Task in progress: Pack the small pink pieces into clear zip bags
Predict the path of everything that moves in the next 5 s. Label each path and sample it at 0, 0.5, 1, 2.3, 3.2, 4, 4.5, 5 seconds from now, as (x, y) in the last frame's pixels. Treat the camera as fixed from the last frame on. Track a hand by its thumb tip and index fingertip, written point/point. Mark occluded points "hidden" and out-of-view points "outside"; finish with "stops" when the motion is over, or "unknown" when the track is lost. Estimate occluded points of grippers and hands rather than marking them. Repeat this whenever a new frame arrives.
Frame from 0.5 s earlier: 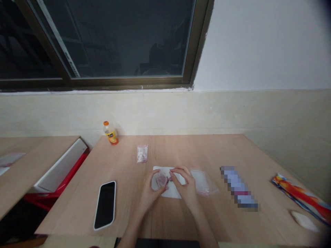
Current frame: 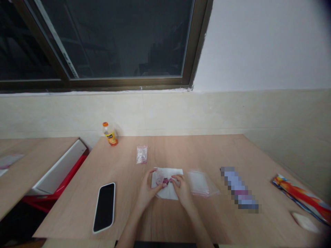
left hand: (163, 183)/(156, 171) (162, 184)/(156, 173) (162, 187)/(157, 174) (155, 184)/(152, 171) (159, 187)/(158, 173) stops
right hand: (173, 179)/(171, 177) (171, 181)/(171, 181) (171, 176)/(170, 174) (164, 187)/(162, 186) (167, 179)/(164, 178) (161, 186)/(159, 185) (164, 177)/(163, 178) (164, 177)/(162, 178)

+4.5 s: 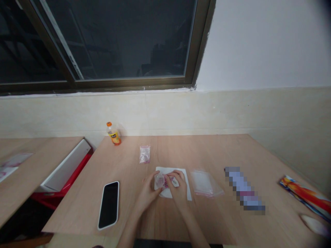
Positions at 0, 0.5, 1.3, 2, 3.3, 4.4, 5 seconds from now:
right hand: (167, 176)/(166, 177) (167, 176)/(165, 177) (172, 174)/(171, 174) (175, 176)/(172, 173) (169, 178)/(166, 175) (178, 176)/(177, 174) (168, 181)/(165, 182)

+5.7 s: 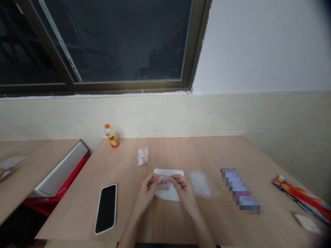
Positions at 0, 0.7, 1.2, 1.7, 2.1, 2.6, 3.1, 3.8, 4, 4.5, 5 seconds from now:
small clear zip bag: (165, 183) (165, 186) (158, 181) (143, 158) stops
small clear zip bag: hidden hidden hidden hidden hidden hidden (199, 181) (199, 183) (202, 182) (186, 177) (176, 170)
left hand: (161, 179)/(161, 182) (164, 182)/(165, 183) (155, 177)/(159, 177) (141, 154)/(141, 155) (139, 151)/(138, 151) (160, 164)/(159, 159) (199, 197)/(207, 195) (200, 191)/(204, 191) (200, 186)/(201, 189) (190, 186)/(190, 188) (173, 181)/(174, 182)
right hand: (171, 178)/(169, 179) (168, 181)/(165, 183) (161, 175)/(156, 177) (147, 154)/(146, 155) (147, 155)/(147, 151) (163, 163)/(162, 158) (202, 193)/(197, 185) (209, 190)/(205, 182) (212, 189)/(214, 179) (191, 183)/(188, 184) (178, 182)/(180, 181)

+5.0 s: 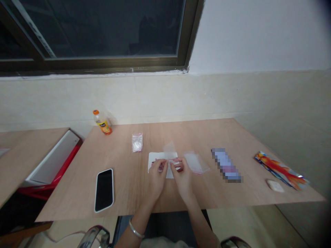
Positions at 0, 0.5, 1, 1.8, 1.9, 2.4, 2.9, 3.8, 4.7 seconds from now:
small clear zip bag: (170, 152) (162, 154) (165, 170) (151, 164) (153, 163) stops
left hand: (167, 162)/(168, 163) (165, 168)/(168, 166) (162, 176)/(166, 162) (155, 167)/(151, 156) (155, 168)/(151, 157) (155, 168)/(152, 157) (158, 168)/(155, 157) stops
right hand: (172, 162)/(173, 162) (167, 163)/(164, 156) (163, 172)/(160, 165) (163, 169)/(163, 168) (164, 169)/(163, 168) (168, 164)/(166, 165) (164, 160)/(161, 156) (166, 164)/(165, 164) (165, 166)/(163, 163)

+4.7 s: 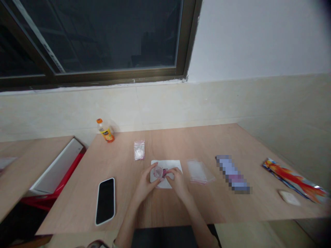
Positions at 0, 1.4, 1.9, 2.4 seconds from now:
right hand: (168, 175)/(165, 173) (167, 167)/(164, 165) (162, 179)/(159, 178) (167, 167)/(167, 169)

